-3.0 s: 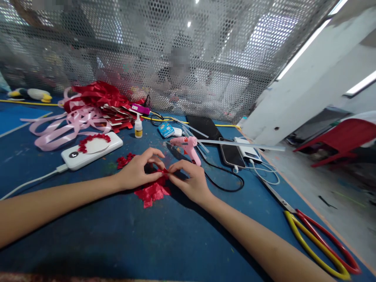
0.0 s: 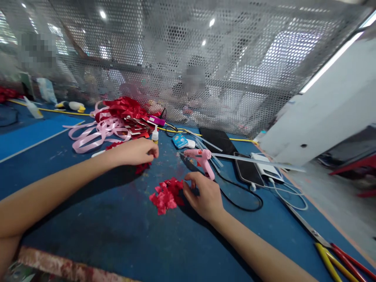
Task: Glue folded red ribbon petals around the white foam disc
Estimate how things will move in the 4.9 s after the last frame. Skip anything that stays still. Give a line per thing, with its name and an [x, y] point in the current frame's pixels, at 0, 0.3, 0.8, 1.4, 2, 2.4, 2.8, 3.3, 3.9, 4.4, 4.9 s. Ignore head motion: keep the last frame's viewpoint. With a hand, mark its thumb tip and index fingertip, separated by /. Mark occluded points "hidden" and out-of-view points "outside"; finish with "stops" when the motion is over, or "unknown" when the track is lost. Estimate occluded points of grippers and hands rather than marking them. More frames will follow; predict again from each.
folded red ribbon petal: hidden [145, 164] hidden hidden [179, 181] hidden hidden hidden hidden hidden hidden
left hand: [151, 156]/[156, 159] [136, 155]/[148, 163] [168, 185]/[170, 184] [172, 178]/[168, 180] [179, 181]/[175, 180] [180, 169]/[173, 165] [181, 169]/[172, 161] [186, 171]/[178, 164] [177, 180]/[185, 188] [180, 186]/[180, 190] [178, 158]/[173, 168]
right hand: [187, 182]/[185, 181] [187, 183]/[184, 182] [181, 187]/[174, 180] [178, 190]/[172, 186] [183, 182]/[179, 186] [184, 183]/[181, 187] [181, 188]/[176, 173] [175, 188]/[173, 190] [180, 185]/[179, 187] [182, 186]/[179, 183] [176, 190]/[173, 178]

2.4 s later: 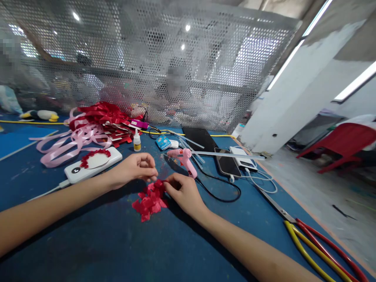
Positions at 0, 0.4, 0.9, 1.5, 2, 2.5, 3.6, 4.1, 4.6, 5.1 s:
pink hot glue gun: [184, 157] [184, 157] [184, 157] [184, 157] [184, 157] [184, 157] [184, 157] [184, 157] [184, 157] [195, 155]
left hand: [159, 170]/[153, 167] [159, 170]/[151, 163] [162, 172]/[155, 166] [156, 182]/[164, 189] [162, 187]/[162, 191] [156, 160]/[152, 170] [157, 168]/[157, 171] [157, 177]/[157, 180] [158, 185]/[156, 188] [156, 173]/[152, 173]
right hand: [166, 184]/[164, 188] [163, 189]/[157, 174] [158, 190]/[156, 192] [162, 186]/[161, 188] [163, 186]/[159, 184] [158, 192]/[154, 180] [170, 179]/[167, 182] outside [203, 180]/[205, 175] [190, 163]/[191, 163]

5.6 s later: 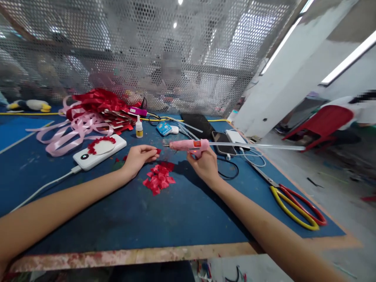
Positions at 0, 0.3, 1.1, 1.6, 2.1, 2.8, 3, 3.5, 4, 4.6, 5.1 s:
pink hot glue gun: [194, 146] [190, 150] [188, 151] [188, 151] [188, 148] [186, 144] stops
folded red ribbon petal: [158, 151] [158, 152] [159, 153] [159, 153] [159, 153] [161, 154] [164, 157] [170, 166] stops
left hand: [160, 150]/[157, 150] [159, 150]/[158, 149] [159, 152]/[157, 150] [159, 151]/[158, 151] [160, 151]/[157, 151] [162, 152]/[159, 152] [164, 156]/[162, 156] [169, 168]/[169, 166] [169, 169]/[169, 167] [167, 166]/[168, 162] [168, 169]/[167, 156]
right hand: [190, 152]/[192, 151] [190, 155]/[189, 151] [189, 156]/[186, 150] [188, 156]/[186, 149] [187, 153]/[189, 146] [193, 147]/[200, 147] [191, 151]/[196, 155] [174, 171]/[173, 173] [173, 172]/[172, 175] [174, 169]/[174, 172] [173, 168]/[180, 162]

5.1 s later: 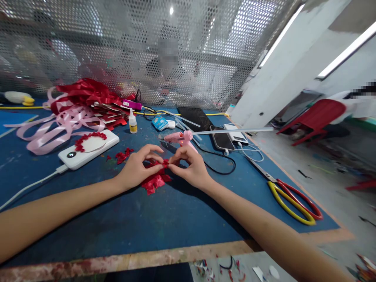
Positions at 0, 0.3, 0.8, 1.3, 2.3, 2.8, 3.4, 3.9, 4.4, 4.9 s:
left hand: [164, 166]/[162, 153] [163, 166]/[161, 153] [161, 167]/[162, 155] [156, 170]/[162, 161] [154, 172]/[158, 169] [155, 171]/[159, 170] [156, 165]/[152, 159] [158, 168]/[158, 167] [160, 168]/[159, 167] [164, 168]/[165, 165]
right hand: [169, 165]/[177, 159] [169, 166]/[174, 161] [170, 169]/[168, 166] [168, 172]/[163, 167] [165, 173]/[161, 173] [166, 173]/[161, 173] [193, 165]/[194, 180] [166, 172]/[166, 169] [168, 171]/[167, 170] [173, 162]/[172, 161]

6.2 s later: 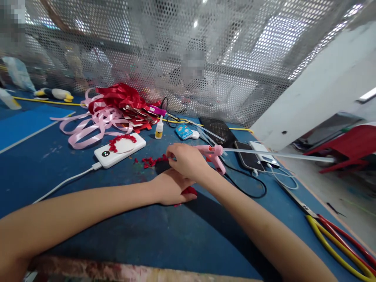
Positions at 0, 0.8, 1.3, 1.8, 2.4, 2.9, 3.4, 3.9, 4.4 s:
red ribbon petal flower: [188, 192] [189, 191] [188, 191] [188, 191] [188, 191] [189, 191] [188, 191] [181, 188] [181, 188]
left hand: [195, 196]/[196, 183] [196, 197]/[198, 180] [195, 197]/[198, 180] [196, 196]/[198, 180] [195, 196]/[198, 180] [194, 196]/[197, 183] [194, 196]/[194, 186] [185, 158]/[190, 162] [190, 165]/[192, 166]
right hand: [173, 158]/[168, 158] [167, 145]/[162, 146] [173, 147]/[171, 146] [171, 144]/[168, 140] [171, 151]/[157, 149] [174, 162]/[161, 167] [171, 163]/[157, 166] [194, 162]/[189, 161] [200, 180]/[196, 176]

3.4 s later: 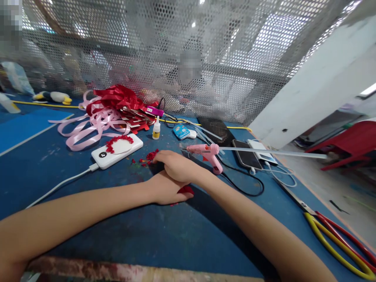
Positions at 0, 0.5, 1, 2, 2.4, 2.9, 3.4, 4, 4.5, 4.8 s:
red ribbon petal flower: [185, 190] [178, 188] [178, 188] [182, 190] [179, 191] [180, 191] [182, 192] [183, 191] [181, 190] [179, 191]
left hand: [191, 195]/[191, 185] [181, 157]/[187, 162] [186, 164]/[188, 165] [187, 172]/[183, 175] [184, 172]/[183, 174] [184, 171]/[189, 172] [189, 176]/[188, 178] [189, 171]/[186, 176] [188, 171]/[184, 177] [184, 184]/[180, 183]
right hand: [167, 163]/[154, 166] [190, 161]/[184, 160] [197, 179]/[193, 175] [200, 181]/[195, 178] [190, 175]/[188, 175] [198, 173]/[193, 173] [199, 176]/[194, 175] [206, 172]/[201, 172] unknown

